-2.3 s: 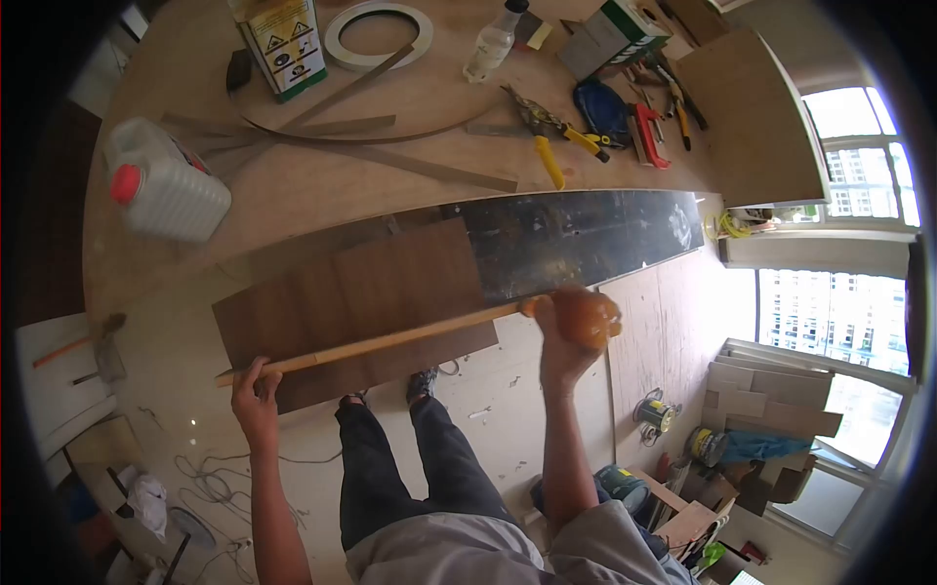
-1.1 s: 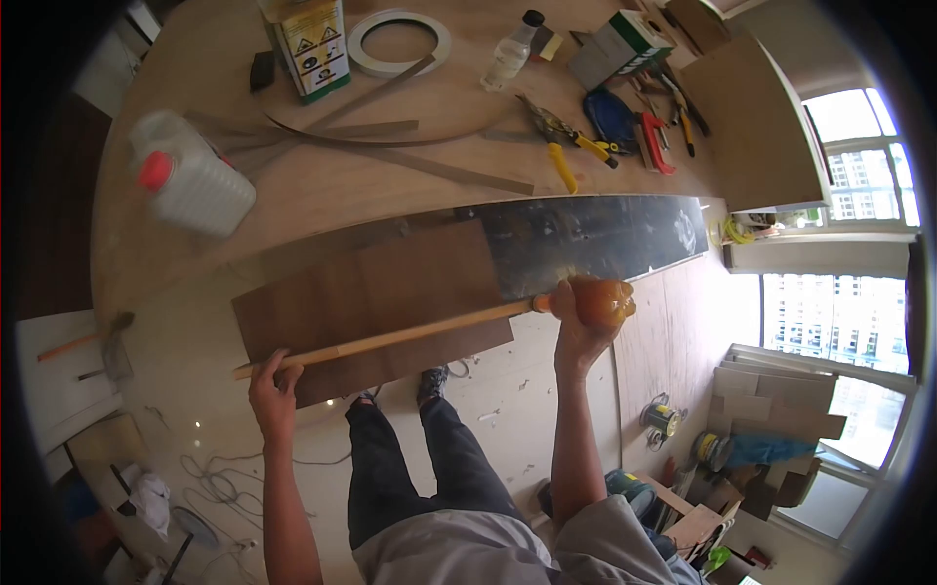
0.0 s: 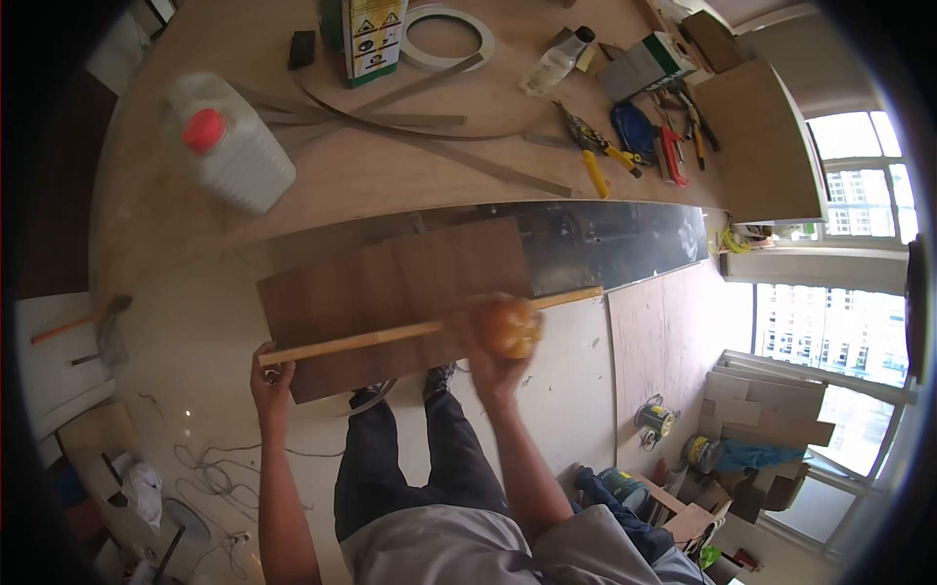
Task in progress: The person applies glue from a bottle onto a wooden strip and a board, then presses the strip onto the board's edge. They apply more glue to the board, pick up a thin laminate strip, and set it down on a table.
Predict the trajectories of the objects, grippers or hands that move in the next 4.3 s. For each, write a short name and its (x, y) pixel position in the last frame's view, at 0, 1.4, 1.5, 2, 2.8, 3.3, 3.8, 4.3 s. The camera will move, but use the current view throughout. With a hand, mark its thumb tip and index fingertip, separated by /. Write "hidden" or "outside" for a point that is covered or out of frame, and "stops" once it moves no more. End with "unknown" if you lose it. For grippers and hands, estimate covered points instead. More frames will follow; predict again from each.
plastic bottle of amber glue: (505, 328) (620, 324) (598, 330) (582, 332) (669, 297) (670, 283) (672, 288) (669, 309)
long light wooden strip: (429, 326) (440, 325) stops
left hand: (293, 361)/(276, 342) (281, 361)/(276, 347) (280, 361)/(275, 348) stops
right hand: (456, 320)/(499, 300) (593, 305)/(612, 301) (561, 314)/(594, 308) (549, 319)/(586, 309) (653, 283)/(662, 283) (651, 267)/(658, 271) (654, 271)/(662, 276) (654, 289)/(665, 293)

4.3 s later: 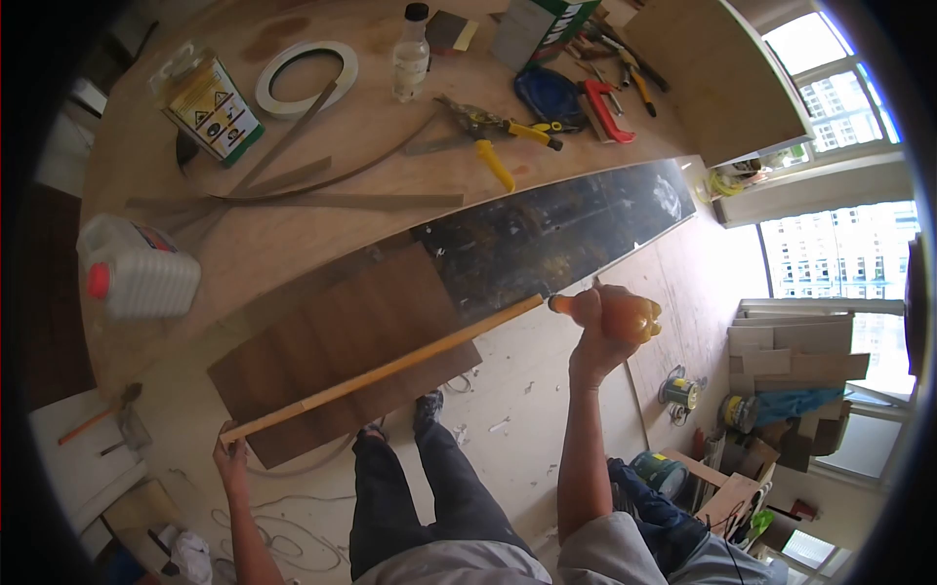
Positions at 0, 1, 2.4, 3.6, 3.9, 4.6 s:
plastic bottle of amber glue: (615, 313) (593, 269) (521, 296) (385, 385) (477, 357) (417, 414)
long light wooden strip: (397, 364) (393, 364) (384, 371) (372, 376) (368, 382) (381, 377)
left hand: (240, 436)/(234, 424) (240, 434)/(235, 422) (242, 435)/(236, 423) (248, 435)/(237, 422) (256, 428)/(233, 419) (260, 425)/(237, 421)
right hand: (589, 291)/(605, 292) (556, 258)/(595, 251) (470, 297)/(518, 273) (347, 388)/(376, 356) (432, 343)/(459, 331) (373, 406)/(420, 384)

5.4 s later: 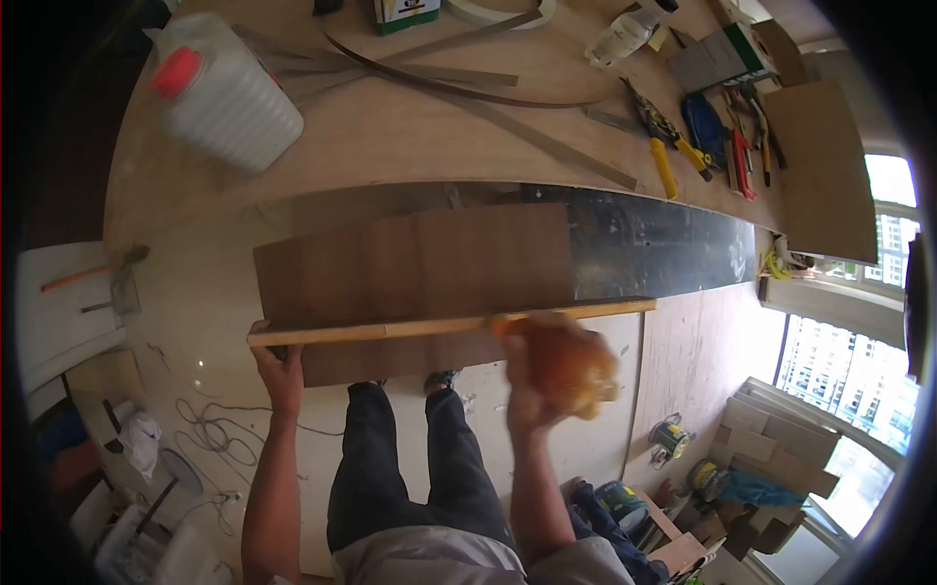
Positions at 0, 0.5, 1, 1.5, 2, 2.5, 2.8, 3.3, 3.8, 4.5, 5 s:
plastic bottle of amber glue: (564, 363) (521, 351) (496, 335) (506, 384) (499, 392) (460, 389) (514, 373) (496, 391) (522, 340) (382, 312) (376, 371)
long light wooden strip: (451, 325) (442, 324) (427, 324) (436, 322) (437, 319) (424, 320) (417, 325) (413, 325) (414, 327) (405, 327) (392, 330)
right hand: (512, 338)/(563, 328) (466, 323)/(508, 312) (452, 310)/(487, 301) (466, 347)/(516, 347) (445, 356)/(507, 355) (408, 357)/(465, 352) (464, 339)/(516, 334) (456, 354)/(497, 351) (467, 312)/(537, 302) (339, 316)/(381, 283) (334, 360)/(379, 331)

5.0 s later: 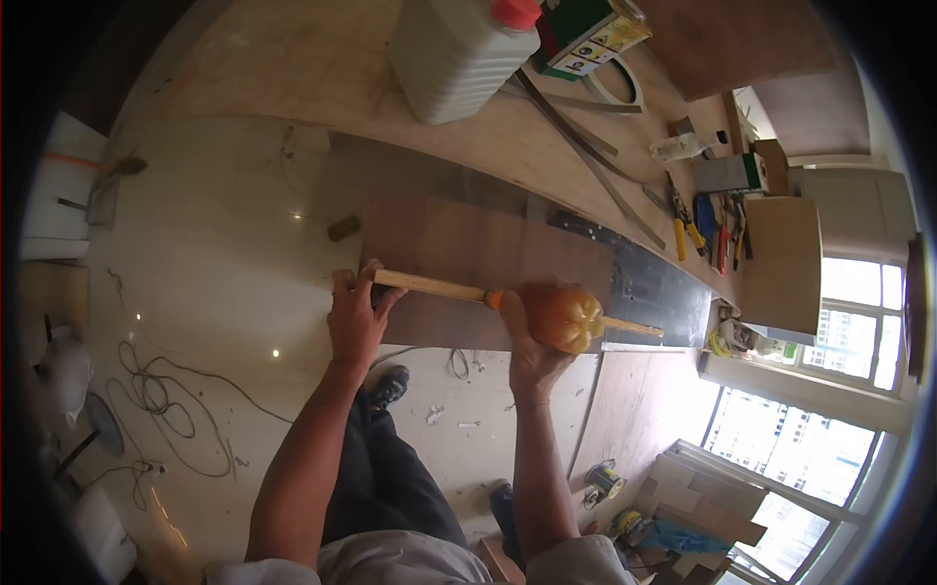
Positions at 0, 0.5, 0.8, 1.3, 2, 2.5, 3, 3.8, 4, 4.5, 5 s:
plastic bottle of amber glue: (555, 314) (562, 315) (557, 317) (569, 286) (581, 273) (553, 297) (521, 299) (514, 252) (518, 253) (540, 264) (493, 266)
long light wooden strip: (508, 301) (507, 301) (505, 302) (504, 298) (504, 299) (494, 296) (490, 295) (478, 293) (477, 294) (477, 294) (465, 289)
right hand: (515, 301)/(562, 286) (513, 303)/(564, 286) (510, 301)/(562, 290) (529, 277)/(573, 267) (549, 260)/(580, 252) (514, 281)/(539, 270) (464, 288)/(515, 269) (480, 237)/(508, 232) (477, 241)/(500, 234) (502, 252)/(526, 242) (440, 260)/(485, 239)

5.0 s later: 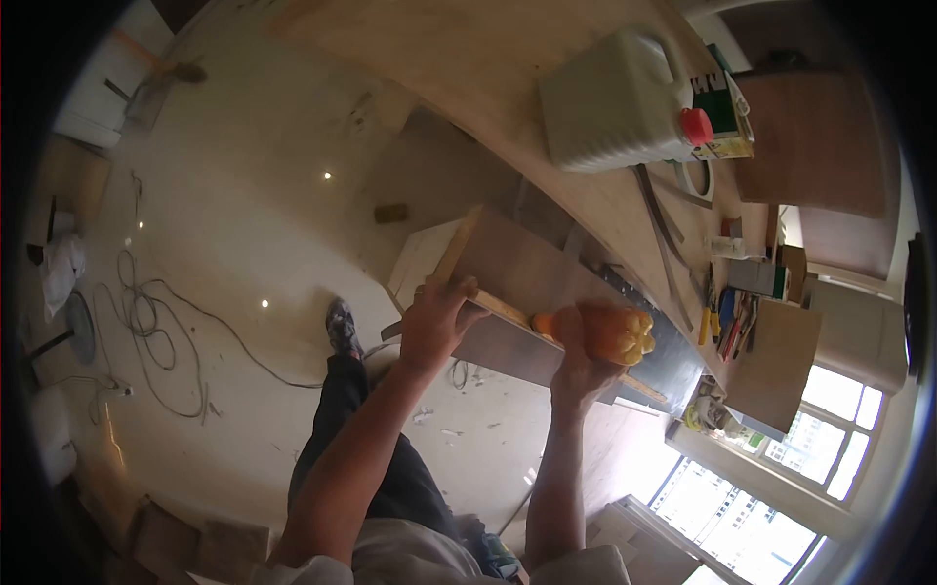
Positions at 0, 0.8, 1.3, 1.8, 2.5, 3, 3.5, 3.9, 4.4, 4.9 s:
plastic bottle of amber glue: (605, 332) (571, 329) (563, 324) (559, 304) (551, 309) (559, 303) (588, 307) (598, 311) (610, 316) (602, 332)
right hand: (562, 312)/(602, 305) (526, 312)/(571, 302) (505, 309)/(557, 293) (509, 287)/(549, 274) (509, 292)/(538, 278) (515, 282)/(542, 273) (553, 285)/(576, 280) (562, 291)/(588, 287) (583, 300)/(598, 293) (566, 311)/(592, 304)

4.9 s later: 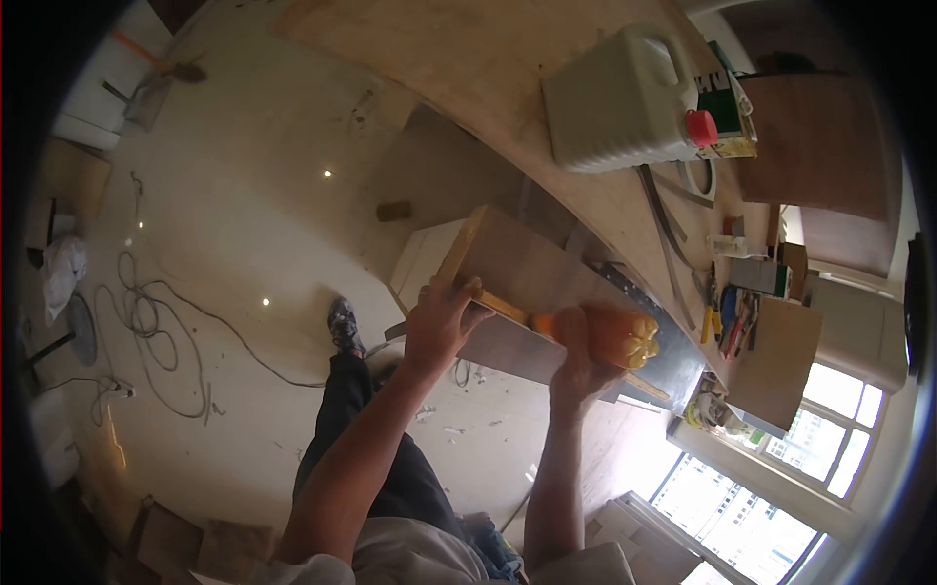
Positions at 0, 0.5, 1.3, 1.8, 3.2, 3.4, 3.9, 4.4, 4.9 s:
plastic bottle of amber glue: (608, 335) (600, 355) (580, 373) (649, 383) (685, 392) (674, 382) (657, 380) (615, 357) (671, 377)
long light wooden strip: (553, 335) (554, 334) (578, 347) (578, 349) stops
right hand: (572, 314)/(597, 306) (564, 330)/(594, 324) (536, 345)/(600, 347) (630, 360)/(656, 363) (680, 375)/(686, 381) (658, 366)/(676, 367) (642, 360)/(660, 365) (595, 342)/(635, 336) (656, 358)/(672, 360)

